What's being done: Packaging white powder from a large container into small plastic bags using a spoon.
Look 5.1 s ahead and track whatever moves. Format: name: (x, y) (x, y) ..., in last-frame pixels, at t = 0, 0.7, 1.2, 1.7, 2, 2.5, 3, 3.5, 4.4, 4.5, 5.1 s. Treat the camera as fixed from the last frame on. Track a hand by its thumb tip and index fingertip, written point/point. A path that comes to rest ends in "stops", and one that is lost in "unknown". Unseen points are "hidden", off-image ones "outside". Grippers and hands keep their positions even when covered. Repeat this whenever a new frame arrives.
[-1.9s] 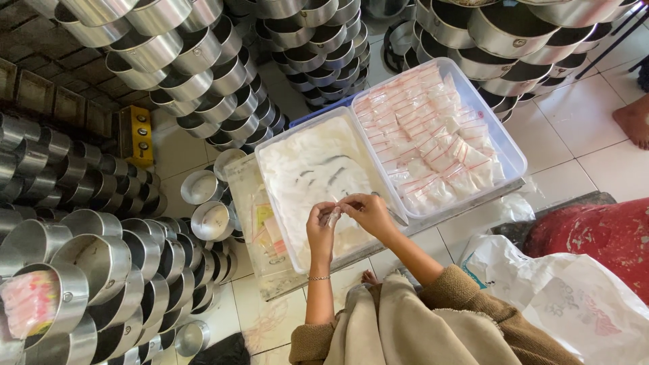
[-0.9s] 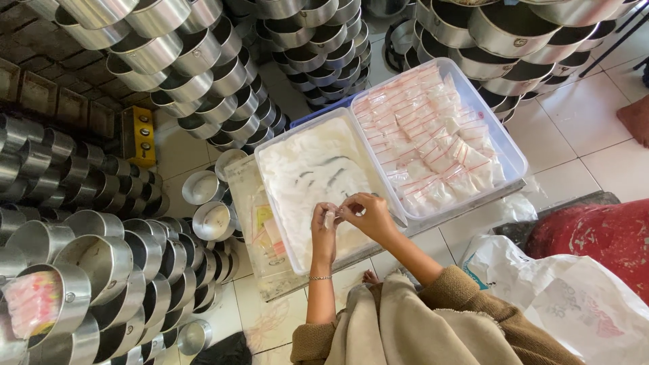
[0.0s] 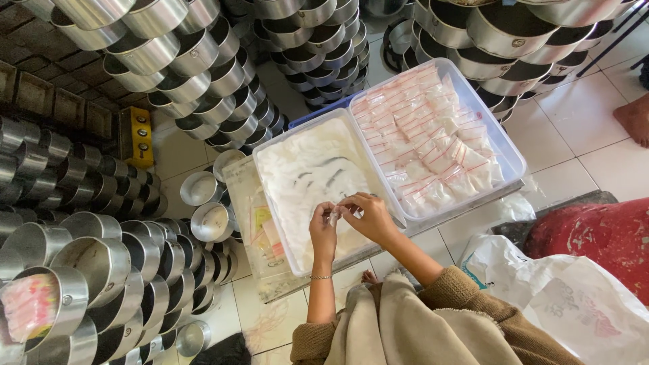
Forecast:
small clear zip bag: (335, 213) (335, 213) (332, 212) (334, 214) (333, 214) (328, 213) (328, 214) (332, 214) (336, 207) (332, 208) (313, 214)
metal spoon: hidden (369, 231) (369, 231) (369, 231) (369, 231) (369, 231) (369, 231) (369, 231) (369, 231) (369, 231) (356, 209)
left hand: (338, 209)/(336, 207) (339, 208)/(337, 207) (335, 207)/(334, 204) (337, 207)/(337, 205) (336, 208)/(337, 206) (331, 208)/(325, 204) (330, 206)/(328, 209) (335, 208)/(334, 204) (338, 210)/(332, 209) (339, 211)/(330, 196) (317, 209)/(316, 205)
right hand: (342, 209)/(341, 204) (342, 204)/(343, 202) (340, 205)/(340, 203) (340, 210)/(344, 203) (342, 211)/(344, 204) (337, 209)/(338, 203) (337, 212)/(336, 207) (342, 204)/(344, 202) (344, 198)/(349, 196) (344, 200)/(348, 197) (356, 224)/(358, 204)

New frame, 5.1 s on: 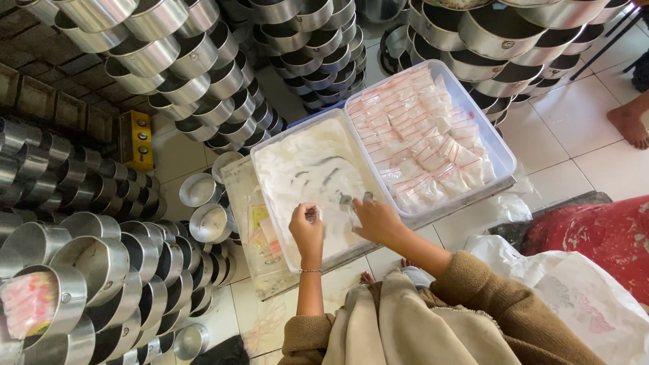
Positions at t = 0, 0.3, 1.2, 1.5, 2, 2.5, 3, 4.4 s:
small clear zip bag: (312, 215) (295, 218) (275, 221) (271, 221) (272, 220) (292, 212) (299, 211) (303, 211)
metal spoon: (354, 209) (354, 204) (331, 191) (319, 210) (330, 212) (345, 196) (336, 191) (313, 208)
left hand: (316, 210)/(315, 206) (299, 213)/(299, 207) (282, 216)/(279, 209) (277, 214)/(275, 209) (280, 211)/(277, 212) (299, 207)/(296, 208) (303, 208)/(301, 208) (309, 206)/(308, 206)
right hand: (355, 225)/(357, 205) (368, 214)/(368, 208) (341, 188)/(334, 186) (330, 198)/(324, 205) (350, 192)/(342, 202) (367, 176)/(357, 186) (358, 168)/(348, 180) (327, 210)/(319, 207)

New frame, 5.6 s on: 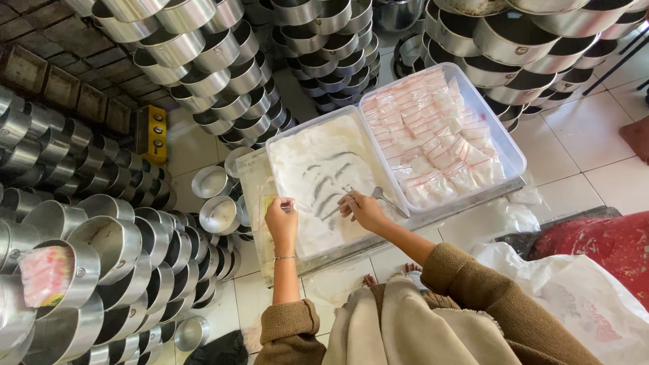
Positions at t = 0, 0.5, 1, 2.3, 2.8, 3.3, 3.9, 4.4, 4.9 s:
small clear zip bag: (288, 208) (289, 207) (295, 206) (302, 205) (303, 205) (304, 205) (305, 206) (311, 208) (312, 211)
metal spoon: (334, 211) (348, 202) (358, 194) (360, 185) (342, 178) (338, 181) (328, 186) (323, 194) (351, 201)
left hand: (290, 206)/(291, 201) (296, 202)/(293, 199) (302, 201)/(300, 200) (310, 201)/(307, 200) (311, 201)/(309, 199) (310, 201)/(310, 201) (312, 203)/(310, 199) (314, 204)/(315, 199) (313, 207)/(316, 204)
right hand: (348, 196)/(342, 203) (369, 183)/(360, 192) (382, 173)/(372, 181) (382, 164)/(372, 174) (362, 157)/(353, 168) (354, 158)/(347, 170) (336, 172)/(333, 178) (330, 192)/(327, 190) (365, 208)/(357, 201)

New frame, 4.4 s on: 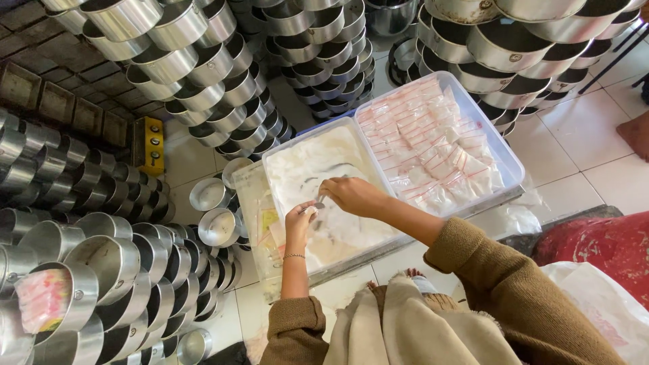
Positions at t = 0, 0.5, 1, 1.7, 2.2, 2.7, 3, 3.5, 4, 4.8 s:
small clear zip bag: (310, 212) (311, 215) (314, 212) (326, 209) (335, 202) (358, 194) (390, 182) (433, 149) (433, 145) hidden
metal spoon: (321, 198) (349, 205) (361, 217) (357, 210) stops
left hand: (314, 208)/(315, 203) (313, 211)/(315, 207) (318, 206)/(319, 206) (328, 208)/(326, 203) (335, 205)/(334, 202) (354, 190)/(356, 188) (383, 179)/(387, 177) (422, 147)/(426, 144) (427, 146)/(420, 138) (344, 181)/(342, 176)
right hand: (328, 196)/(325, 194) (364, 211)/(355, 204) (350, 221)/(347, 206) (338, 201)/(339, 198) (341, 197)/(341, 194) (366, 192)/(372, 183) (398, 179)/(408, 178) (448, 145)/(445, 145) (445, 133)/(446, 132) (439, 142)/(441, 141)

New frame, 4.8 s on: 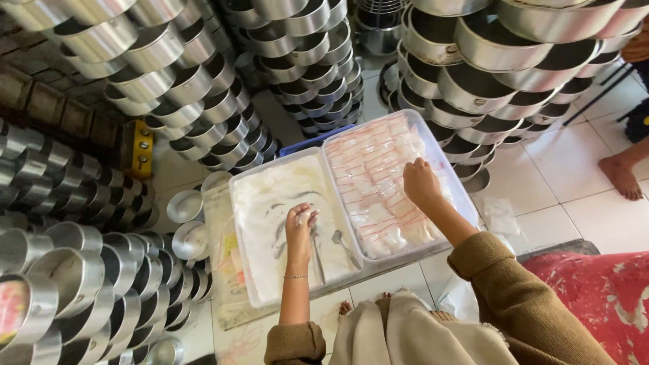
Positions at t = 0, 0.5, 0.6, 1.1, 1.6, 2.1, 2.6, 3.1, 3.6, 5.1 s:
small clear zip bag: hidden hidden hidden hidden hidden (245, 262) (234, 260) (262, 242) (280, 242) (286, 238)
left hand: (307, 212)/(306, 206) (260, 246)/(261, 245) (245, 257)/(246, 255) (240, 270)/(240, 269) (249, 265)/(237, 264) (251, 267)/(238, 263) (240, 256)/(230, 252) (268, 240)/(264, 240) (284, 238)/(282, 234) (287, 232)/(290, 232)
right hand: (406, 177)/(408, 175) (284, 236)/(287, 235) (269, 248)/(272, 245) (240, 252)/(236, 249) (246, 245)/(239, 243) (240, 242)/(241, 241) (236, 244)/(241, 238) (257, 236)/(255, 220) (284, 235)/(285, 233) (292, 234)/(292, 231)

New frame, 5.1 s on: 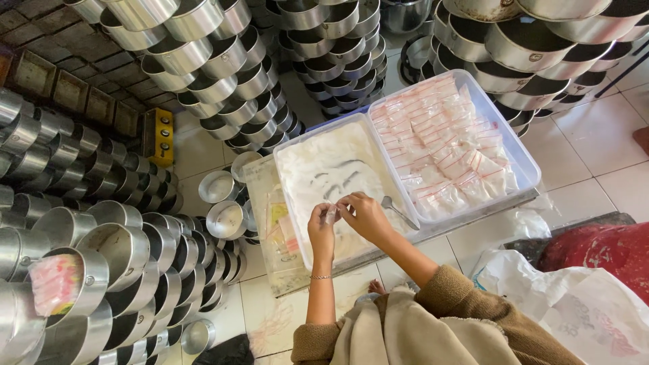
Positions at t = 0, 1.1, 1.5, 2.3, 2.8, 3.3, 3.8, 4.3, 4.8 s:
small clear zip bag: (333, 213) (335, 213) (334, 212) (332, 212) (333, 216) (340, 215) (344, 212) (356, 211) (354, 204)
left hand: (332, 207)/(334, 207) (337, 208)/(339, 206) (335, 206)/(338, 206) (335, 207)/(334, 208) (336, 210)/(339, 208) (342, 211)/(345, 208) (346, 206)/(343, 204) (357, 211)/(355, 209) (355, 208)/(349, 196)
right hand: (341, 207)/(341, 205) (342, 209)/(346, 205) (342, 207)/(343, 204) (341, 214)/(339, 207) (344, 210)/(345, 205) (350, 207)/(351, 206) (351, 205)/(353, 203) (363, 193)/(366, 189) (362, 202)/(363, 199)

